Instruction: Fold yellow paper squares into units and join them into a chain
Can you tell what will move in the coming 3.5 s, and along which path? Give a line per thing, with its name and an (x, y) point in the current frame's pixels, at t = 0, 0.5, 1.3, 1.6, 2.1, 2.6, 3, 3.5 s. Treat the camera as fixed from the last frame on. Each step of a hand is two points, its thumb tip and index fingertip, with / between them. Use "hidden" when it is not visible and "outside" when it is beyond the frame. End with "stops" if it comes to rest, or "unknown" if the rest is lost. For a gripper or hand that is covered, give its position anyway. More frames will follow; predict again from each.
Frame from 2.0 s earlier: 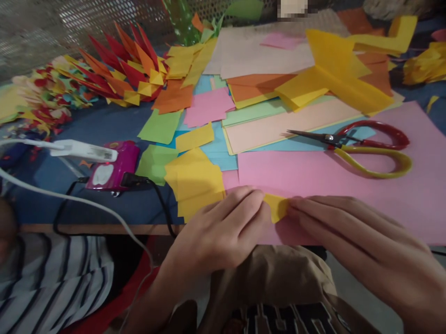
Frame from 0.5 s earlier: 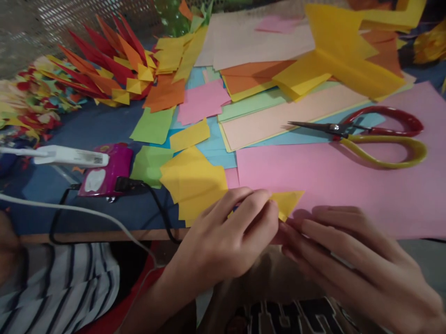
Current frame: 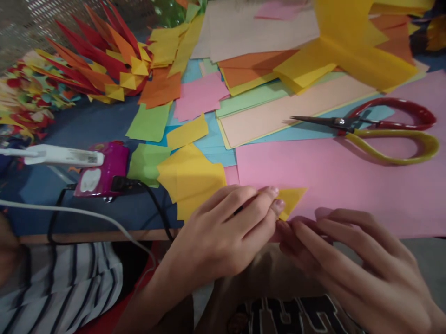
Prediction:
yellow paper square: (288, 201) (287, 202) (278, 205) (275, 204) (274, 204) (279, 199) stops
left hand: (266, 219)/(276, 203) (265, 218)/(273, 208) (260, 215)/(268, 203) (251, 212)/(259, 204) (245, 209)/(261, 201) (269, 210)/(271, 207) (266, 194)/(264, 205) (262, 194)/(268, 194)
right hand: (318, 246)/(299, 249) (316, 247)/(294, 237) (304, 229)/(289, 216) (299, 232)/(291, 223) (311, 226)/(291, 213) (300, 227)/(280, 212) (295, 207)/(284, 197) (294, 205)/(285, 170)

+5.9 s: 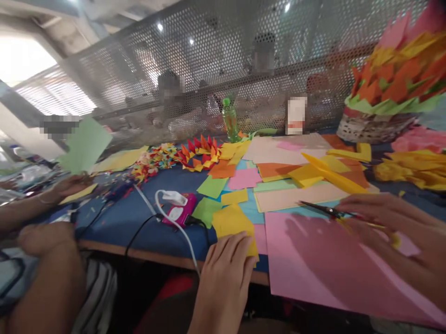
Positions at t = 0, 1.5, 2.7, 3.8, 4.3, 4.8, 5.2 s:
yellow paper square: (233, 225) (316, 255) (314, 255) (313, 256) (306, 253) (319, 266) (310, 240)
left hand: (245, 254)/(254, 240) (309, 271)/(306, 259) (303, 270)/(313, 260) (294, 256)/(301, 253) (286, 255)/(293, 237) (297, 255)/(313, 242) (309, 265)/(317, 263)
right hand: (344, 232)/(333, 221) (345, 270)/(323, 260) (344, 286)/(325, 262) (343, 288)/(329, 269) (332, 279)/(325, 258) (341, 264)/(329, 239) (330, 254)/(321, 235)

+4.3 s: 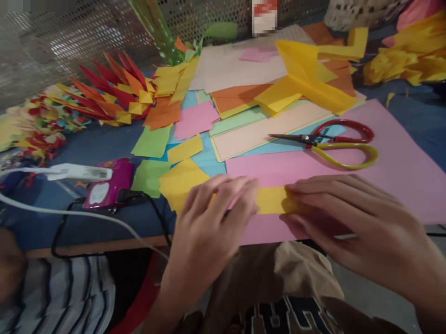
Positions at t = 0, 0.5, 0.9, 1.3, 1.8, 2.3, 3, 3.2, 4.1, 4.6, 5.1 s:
yellow paper square: (274, 199) (288, 211) (279, 185) (267, 185) (269, 182) (268, 189) (269, 185) (270, 185) (269, 207) (274, 208) (281, 211)
left hand: (251, 206)/(258, 185) (263, 204)/(282, 186) (277, 215)/(286, 210) (260, 213)/(264, 208) (260, 193)/(262, 198) (260, 211)/(262, 219) (262, 195)/(263, 200) (258, 195)/(264, 195) (257, 197)/(265, 175) (264, 182)/(272, 173) (268, 200)/(274, 193)
right hand: (300, 216)/(294, 199) (313, 202)/(302, 178) (301, 194)/(293, 175) (300, 217)/(284, 207) (307, 222)/(276, 212) (304, 226)/(277, 215) (301, 225)/(276, 216) (297, 225)/(278, 218) (299, 229)/(287, 218) (290, 210)/(286, 201) (309, 204)/(280, 192)

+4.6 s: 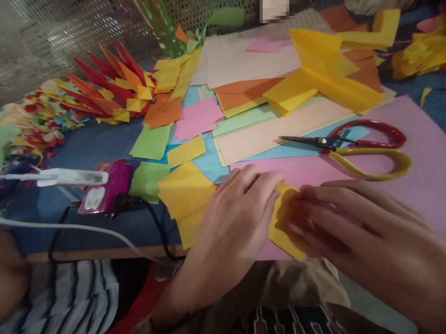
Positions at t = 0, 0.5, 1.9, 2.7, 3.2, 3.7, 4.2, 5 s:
yellow paper square: (284, 221) (293, 226) (285, 217) (282, 206) (282, 208) (283, 209) (282, 210) (283, 196)
left hand: (274, 192)/(282, 182) (278, 213)/(285, 206) (275, 242)/(283, 235) (271, 215)/(273, 223) (272, 214)/(275, 220) (270, 213)/(275, 217) (266, 212)/(272, 221) (267, 238)/(284, 218)
right hand: (302, 223)/(298, 213) (325, 218)/(292, 204) (315, 229)/(296, 205) (299, 227)/(298, 211) (298, 223)/(296, 210) (296, 230)/(299, 213) (301, 230)/(299, 212) (328, 206)/(297, 196)

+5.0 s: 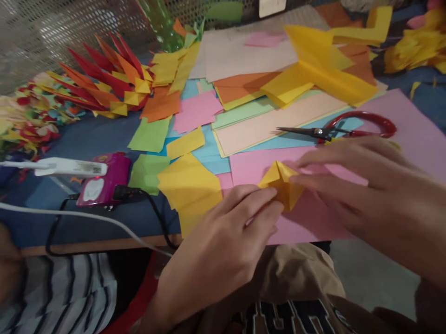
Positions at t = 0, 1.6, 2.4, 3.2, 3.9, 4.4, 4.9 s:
yellow paper square: (282, 184) (286, 187) (283, 191) (290, 201) (293, 200) (291, 204) (290, 203)
left hand: (265, 225)/(282, 205) (277, 196)/(281, 199) (274, 217)/(277, 206) (283, 197)/(280, 198) (283, 183)/(283, 191) (279, 179)/(281, 188) (277, 177)/(281, 184)
right hand: (324, 192)/(294, 184) (310, 223)/(296, 211) (314, 208)/(298, 190) (311, 204)/(306, 188) (309, 217)/(301, 199) (307, 218)/(293, 195) (311, 208)/(296, 190)

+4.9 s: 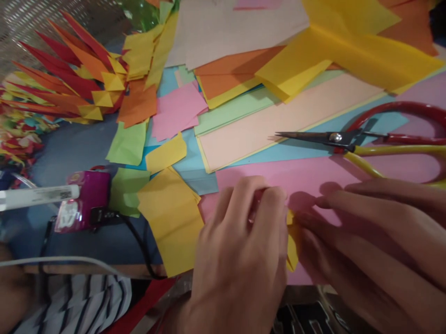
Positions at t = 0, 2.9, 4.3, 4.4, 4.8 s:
yellow paper square: (291, 239) (276, 198) (274, 213) stops
left hand: (275, 203)/(281, 210) (253, 193)/(268, 182) (259, 192)/(266, 202) (258, 191)/(266, 202) (256, 186)/(264, 200)
right hand: (321, 241)/(301, 224) (297, 217)/(289, 216) (286, 217)/(277, 214) (285, 218)/(276, 217) (284, 215)/(277, 213)

